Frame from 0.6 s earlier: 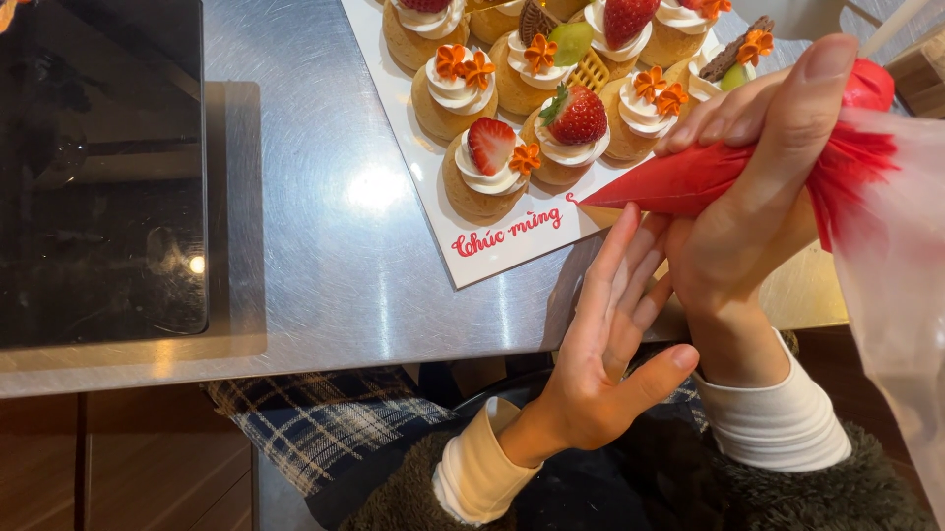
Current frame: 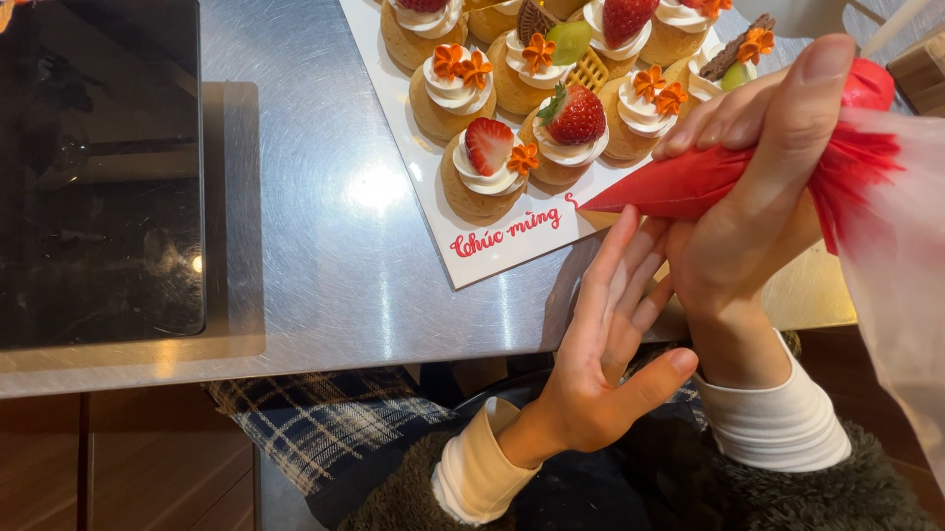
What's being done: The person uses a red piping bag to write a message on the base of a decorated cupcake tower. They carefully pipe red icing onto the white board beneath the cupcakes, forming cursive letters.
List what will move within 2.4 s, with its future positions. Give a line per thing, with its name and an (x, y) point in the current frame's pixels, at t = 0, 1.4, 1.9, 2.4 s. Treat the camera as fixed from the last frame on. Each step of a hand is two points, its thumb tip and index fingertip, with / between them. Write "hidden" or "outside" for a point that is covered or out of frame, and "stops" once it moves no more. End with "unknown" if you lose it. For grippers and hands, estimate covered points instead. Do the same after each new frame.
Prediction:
red icing piping bag: (814, 165) (796, 164) stops
right hand: (835, 61)/(738, 146) (810, 60)/(722, 143) stops

